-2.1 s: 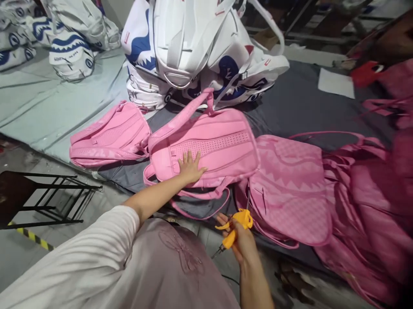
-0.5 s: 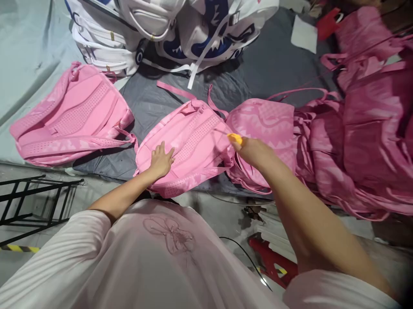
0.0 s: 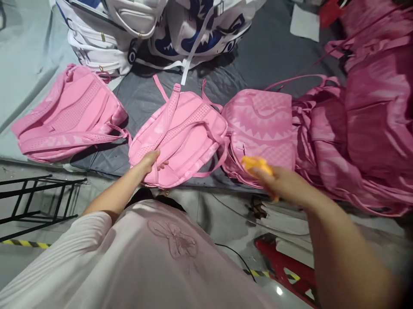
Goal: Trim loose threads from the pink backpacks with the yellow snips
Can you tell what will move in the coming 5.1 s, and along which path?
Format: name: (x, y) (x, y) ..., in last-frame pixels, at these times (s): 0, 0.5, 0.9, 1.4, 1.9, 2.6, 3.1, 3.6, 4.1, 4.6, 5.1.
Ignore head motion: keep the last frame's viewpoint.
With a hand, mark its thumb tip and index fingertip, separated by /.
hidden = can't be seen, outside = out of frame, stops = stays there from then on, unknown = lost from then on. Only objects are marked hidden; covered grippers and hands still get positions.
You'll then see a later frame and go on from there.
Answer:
yellow snips: (257, 167) (207, 199) (172, 191) (177, 188) (180, 193) (157, 205) (154, 204) (162, 212) (175, 234) (172, 216) (169, 197)
pink shark-print backpack: (179, 140) (180, 136) (181, 138) (183, 138) (182, 135) (163, 133) (166, 131) (173, 141) (174, 149) (178, 153) (169, 147)
left hand: (162, 149)/(166, 153) (148, 143)/(148, 140) (146, 135)/(144, 142) (145, 135)/(151, 144) (139, 133)/(151, 141) (137, 146)/(141, 151) (157, 163)/(170, 152) (150, 191)/(153, 189) (154, 142)/(152, 145) (171, 165)/(176, 165) (172, 133)/(178, 133)
right hand: (245, 169)/(246, 180) (204, 201)/(206, 203) (168, 194)/(173, 197) (174, 191)/(180, 193) (173, 196)/(178, 198) (153, 207)/(157, 211) (150, 207)/(154, 207) (158, 218)/(161, 213) (178, 236)/(165, 238) unknown

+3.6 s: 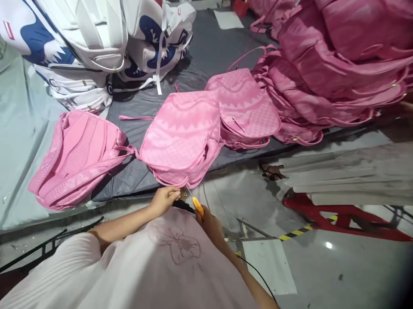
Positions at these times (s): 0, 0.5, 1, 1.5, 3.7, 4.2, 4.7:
yellow snips: (197, 206) (219, 220) (208, 204) (198, 188) hidden (230, 147) (219, 153)
pink shark-print backpack: (182, 137) (191, 141) (223, 119) (178, 114) (189, 116) (191, 116) (196, 115)
left hand: (182, 187)/(182, 186) (167, 144)/(165, 148) (194, 152)/(196, 152) (180, 130)/(184, 129) (190, 165)/(189, 161) (189, 163)/(187, 165) (198, 119)/(199, 127)
right hand: (197, 212)/(197, 208) (223, 220)/(212, 229) unknown

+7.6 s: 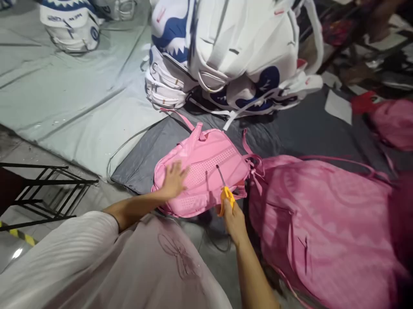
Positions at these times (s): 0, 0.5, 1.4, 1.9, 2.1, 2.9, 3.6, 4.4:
yellow snips: (227, 198) hidden hidden (286, 218) (266, 226) (189, 220) (202, 223) (177, 267)
pink shark-print backpack: (200, 172) (207, 178) (215, 180) (221, 183) (219, 182) (216, 180) (229, 178) (219, 184)
left hand: (188, 188)/(189, 169) (176, 167)/(182, 177) (199, 222)/(207, 205) (199, 197)/(203, 188) (202, 210)/(208, 198) (181, 169)/(181, 174) (184, 164)/(192, 175) (186, 164)/(196, 177)

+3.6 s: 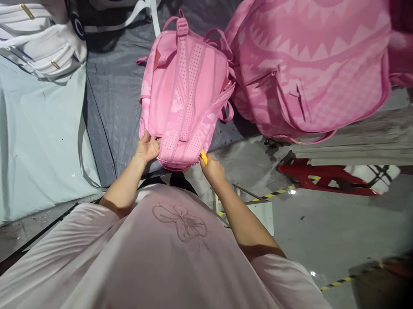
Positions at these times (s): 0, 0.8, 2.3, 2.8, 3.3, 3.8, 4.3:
yellow snips: (204, 158) (207, 204) (212, 178) (208, 175) (203, 144) (198, 115) (189, 173)
pink shark-print backpack: (186, 99) (182, 111) (166, 136) (169, 150) (143, 124) (134, 119) (145, 116)
left hand: (145, 126)/(163, 128) (144, 124)/(166, 126) (167, 194)/(160, 179) (151, 120)/(150, 122) (156, 115)/(157, 116) (141, 94)/(140, 106) (144, 90)/(143, 101)
right hand: (200, 158)/(205, 159) (201, 199)/(203, 200) (209, 185)/(202, 179) (203, 177)/(203, 173) unknown

